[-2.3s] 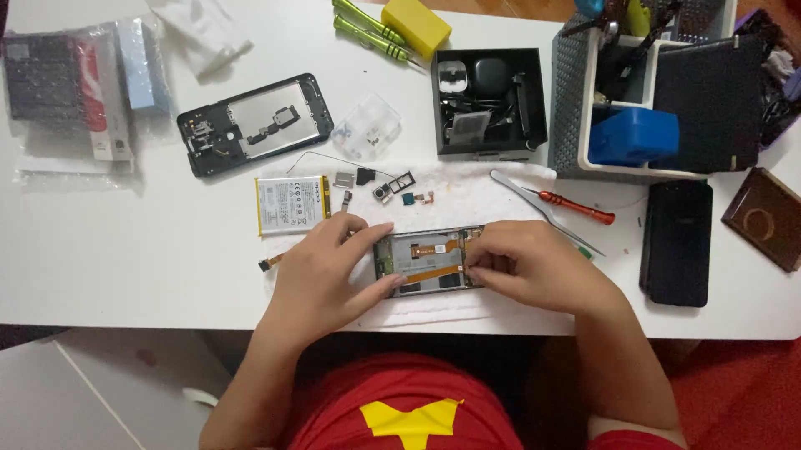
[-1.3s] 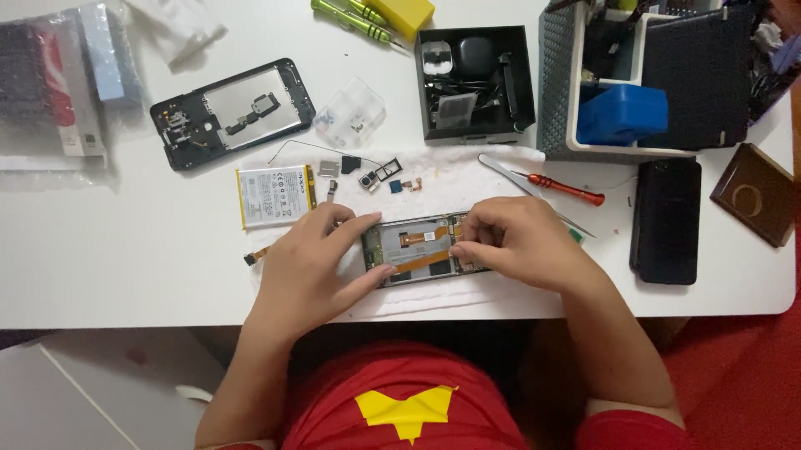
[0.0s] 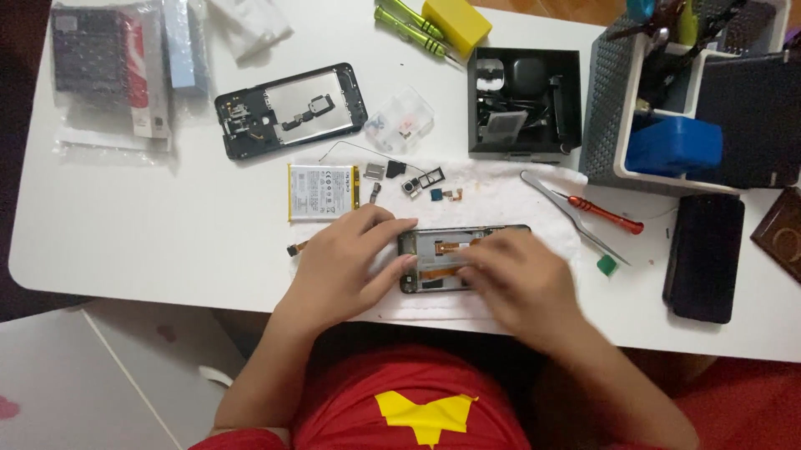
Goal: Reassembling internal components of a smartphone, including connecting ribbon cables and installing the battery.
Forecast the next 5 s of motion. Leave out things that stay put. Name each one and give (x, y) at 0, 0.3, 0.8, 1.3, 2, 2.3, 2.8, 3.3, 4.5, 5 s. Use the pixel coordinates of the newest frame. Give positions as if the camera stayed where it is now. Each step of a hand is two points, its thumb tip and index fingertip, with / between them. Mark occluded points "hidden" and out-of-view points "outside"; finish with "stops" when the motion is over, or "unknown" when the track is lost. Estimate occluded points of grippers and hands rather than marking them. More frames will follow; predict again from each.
long orange ribbon cable with black patch: (300, 247) (300, 247) (300, 247) (300, 247) (300, 247) (300, 247) (300, 247) (300, 247) (306, 239) (391, 257)
left hand: (411, 258)/(413, 226) (409, 256)/(412, 227) (407, 253)/(410, 224) (405, 250)/(414, 230) (407, 253)/(414, 231) (407, 251)/(412, 229) (406, 251)/(411, 229) (404, 250)/(412, 233) (294, 250)/(289, 239) (373, 265)/(383, 257)
right hand: (470, 268)/(460, 255) (432, 287)/(415, 270) (421, 290)/(418, 280) (410, 293)/(420, 289) (428, 297)/(415, 283) (443, 291)/(419, 273) (432, 293)/(415, 277) (409, 296)/(415, 287) (471, 286)/(461, 222) (424, 289)/(416, 248)

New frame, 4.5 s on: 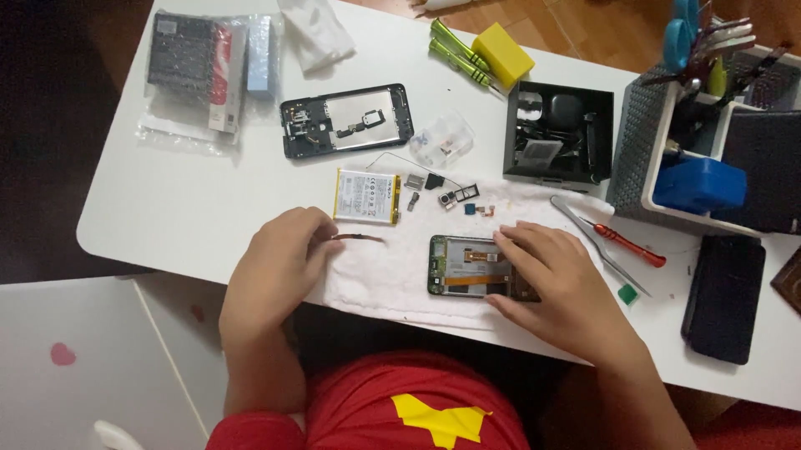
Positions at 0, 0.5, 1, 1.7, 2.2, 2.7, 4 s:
long orange ribbon cable with black patch: (347, 236) (427, 259) (460, 262) (458, 266) (459, 265) (461, 260) (485, 268)
left hand: (335, 245)/(331, 235) (410, 265)/(421, 258) (419, 258)/(436, 252) (432, 270)/(443, 267) (426, 261)/(437, 264) (423, 267)/(436, 267) (471, 264)/(494, 256)
right hand: (496, 297)/(493, 235) (455, 292)/(453, 252) (508, 264)/(499, 254) (498, 269)/(488, 257) (496, 267)/(486, 257) (495, 268)/(485, 256) (493, 275)/(482, 274)

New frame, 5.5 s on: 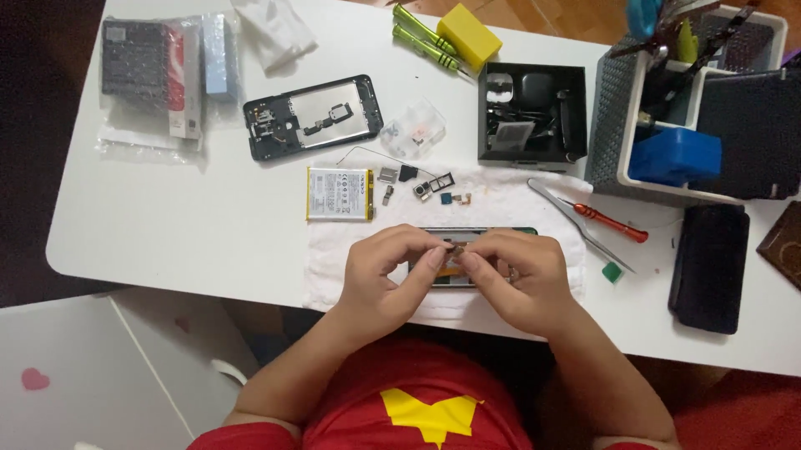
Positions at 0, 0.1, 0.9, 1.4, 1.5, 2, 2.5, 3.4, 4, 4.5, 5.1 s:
long orange ribbon cable with black patch: (453, 249) (453, 249) (450, 253) (451, 257) (450, 256) (442, 244) (436, 256) (442, 256) (450, 260) (456, 261) (458, 260)
left hand: (437, 249)/(450, 247) (438, 250)/(450, 248) (440, 248)/(447, 250) (444, 257)/(447, 257) (444, 252)/(447, 252) (407, 238)/(404, 240) (389, 254)/(402, 249) (412, 249)/(399, 249) stops
right hand: (467, 254)/(455, 266) (465, 254)/(454, 266) (459, 254)/(445, 264) (456, 255)/(444, 267) (456, 253)/(442, 267) (460, 251)/(443, 243) (454, 259)/(438, 258) (453, 258)/(437, 258) (479, 263)/(465, 252) (490, 247)/(484, 239) (499, 251)/(491, 251)

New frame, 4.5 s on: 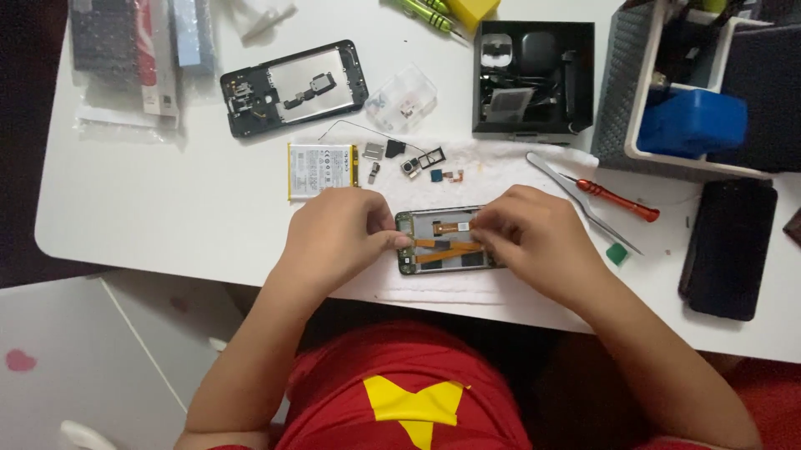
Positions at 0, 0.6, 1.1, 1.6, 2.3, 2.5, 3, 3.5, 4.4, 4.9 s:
long orange ribbon cable with black patch: (444, 245) (445, 245) (444, 242) (442, 241) (472, 236) (474, 237) (474, 238) (472, 239) (440, 243) (429, 242)
left hand: (400, 240)/(387, 234) (396, 239)/(384, 233) (394, 239)/(383, 233) (390, 241)/(382, 233) (463, 263)/(468, 252) (473, 265)/(468, 244) (476, 264)/(472, 238) (473, 268)/(472, 241) (391, 239)/(390, 233) (395, 238)/(386, 236)
right hand: (482, 230)/(475, 221) (488, 235)/(481, 234) (485, 240)/(481, 231) (481, 233)/(505, 228) (495, 224)/(501, 219) (494, 234)/(497, 222) (492, 240)/(504, 229) (496, 232)/(520, 229) (454, 235)/(485, 232) (427, 237)/(454, 234)

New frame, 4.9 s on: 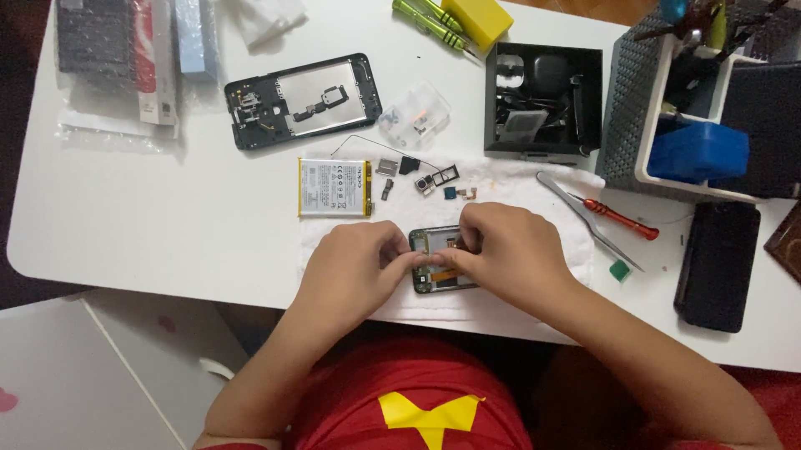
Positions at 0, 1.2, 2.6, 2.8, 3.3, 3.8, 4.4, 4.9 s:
long orange ribbon cable with black patch: (447, 259) (464, 259) stops
small flex module with blue square: (459, 194) (459, 193) (504, 233) (507, 240) (508, 249) (508, 243) stops
left hand: (414, 255)/(403, 252) (431, 145)/(441, 139) (486, 224)/(490, 202) (481, 215)/(483, 205) (474, 215)/(477, 209) (489, 280)/(508, 262) (491, 280)/(495, 255) (491, 284)/(499, 258)
right hand: (445, 253)/(472, 250) (475, 201)/(473, 190) (509, 221)/(508, 215) (515, 228)/(514, 224) (506, 237)/(510, 231) (519, 231)/(518, 221) (522, 233)/(517, 220) (515, 231)/(515, 220)

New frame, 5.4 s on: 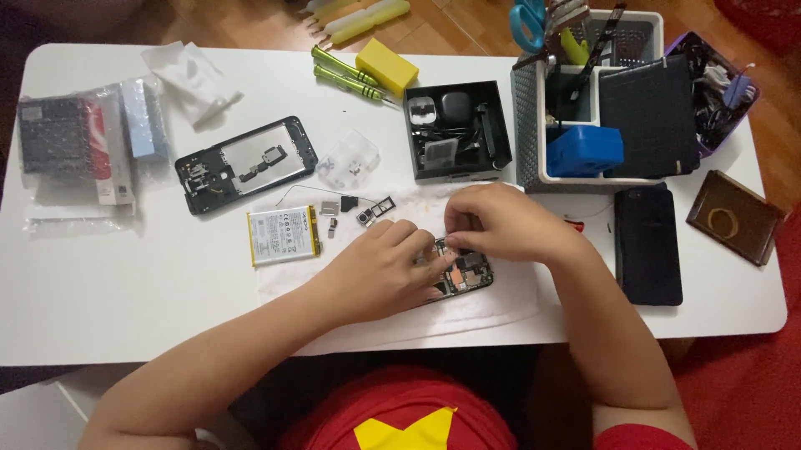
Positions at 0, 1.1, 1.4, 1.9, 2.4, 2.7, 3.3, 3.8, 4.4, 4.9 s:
left hand: (440, 291)/(445, 262) (437, 285)/(432, 273) (435, 284)/(434, 274) (438, 287)/(441, 269) (442, 297)/(443, 270) (440, 267)/(437, 250) (432, 253)/(443, 246) (435, 252)/(441, 248) (439, 254)/(435, 253) (443, 273)/(434, 269)
right hand: (450, 242)/(449, 236) (445, 237)/(450, 233) (447, 234)/(451, 231) (446, 236)/(450, 232) (447, 232)/(448, 231) (449, 233)/(448, 230) (456, 213)/(450, 213) (455, 219)/(452, 216) (450, 262)/(460, 231) (453, 243)/(458, 229)

